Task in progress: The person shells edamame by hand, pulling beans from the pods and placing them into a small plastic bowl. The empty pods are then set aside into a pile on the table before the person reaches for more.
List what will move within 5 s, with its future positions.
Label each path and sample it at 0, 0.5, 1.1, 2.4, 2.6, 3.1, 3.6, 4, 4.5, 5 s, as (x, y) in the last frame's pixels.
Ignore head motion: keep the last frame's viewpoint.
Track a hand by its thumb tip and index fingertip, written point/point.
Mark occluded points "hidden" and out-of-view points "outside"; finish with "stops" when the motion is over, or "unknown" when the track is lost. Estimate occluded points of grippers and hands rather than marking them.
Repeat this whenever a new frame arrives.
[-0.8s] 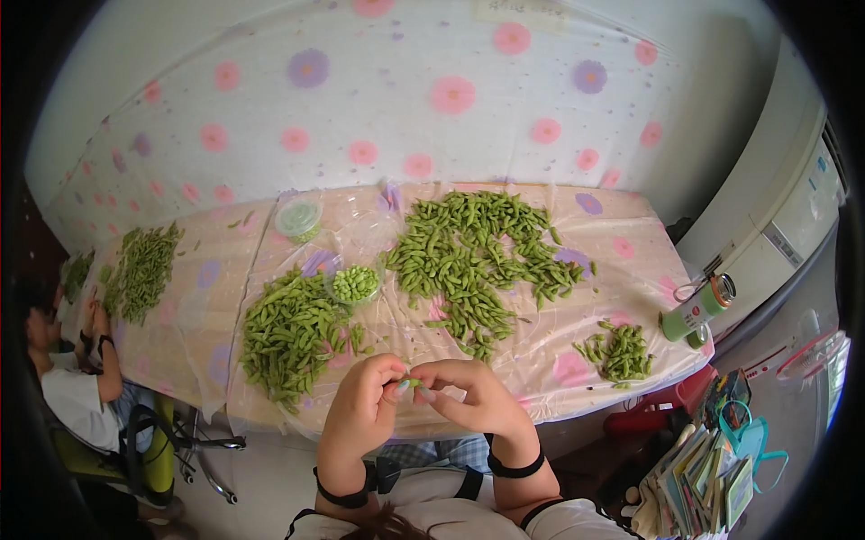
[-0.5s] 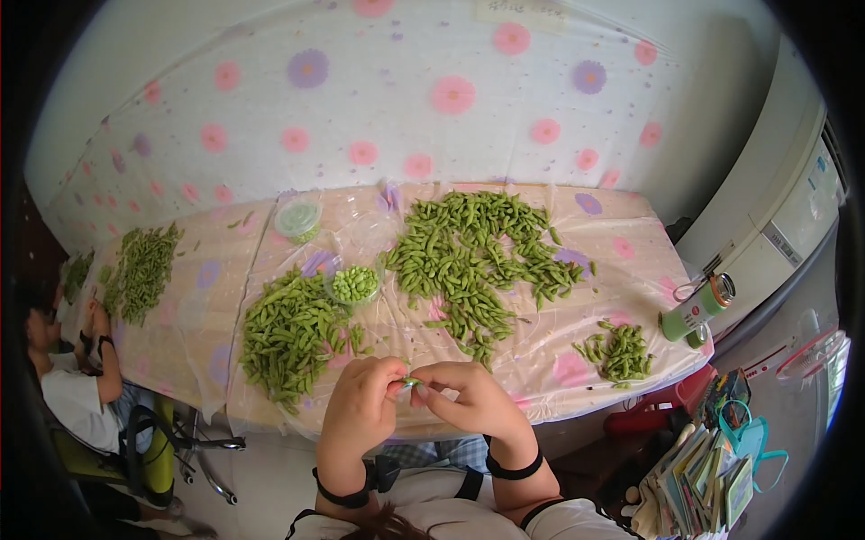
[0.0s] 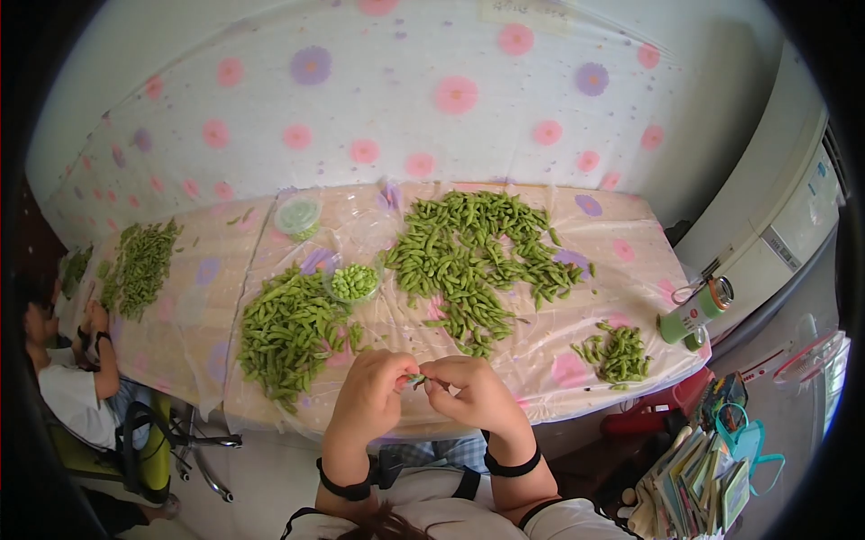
green edamame pod: (418, 379) (421, 375) (423, 357) (422, 352) (429, 346) (433, 345) (450, 333) (446, 332) (435, 336) (445, 288)
left hand: (394, 381)/(410, 368) (413, 368)/(416, 360) (427, 360)/(432, 350) (411, 354)/(410, 345) (417, 358)/(410, 355) (422, 358)/(417, 367) (342, 285)/(340, 273) (420, 347)/(423, 333) (430, 347)/(434, 351) (443, 294)/(447, 305)
right hand: (432, 388)/(423, 377) (436, 387)/(415, 380) (431, 372)/(422, 362) (419, 352)/(421, 351) (421, 356)/(421, 355) (428, 352)/(435, 353) (443, 341)/(448, 352) (441, 337)/(440, 337) (434, 340)/(432, 338) (460, 286)/(449, 290)

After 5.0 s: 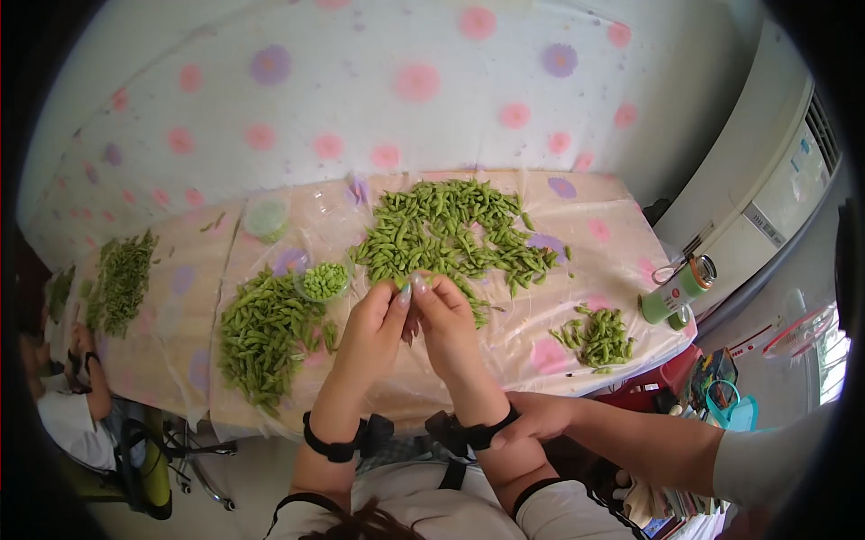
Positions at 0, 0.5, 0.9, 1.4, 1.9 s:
green edamame pod: (407, 283) (426, 234) (414, 254) (414, 261) (402, 265)
left hand: (405, 289)/(411, 300) (417, 236)/(425, 248) (410, 255)/(417, 271) (406, 263)/(414, 277) (394, 260)/(409, 269)
right hand: (421, 281)/(412, 285) (433, 226)/(430, 243) (427, 248)/(417, 254) (422, 255)/(422, 277) (411, 256)/(401, 269)

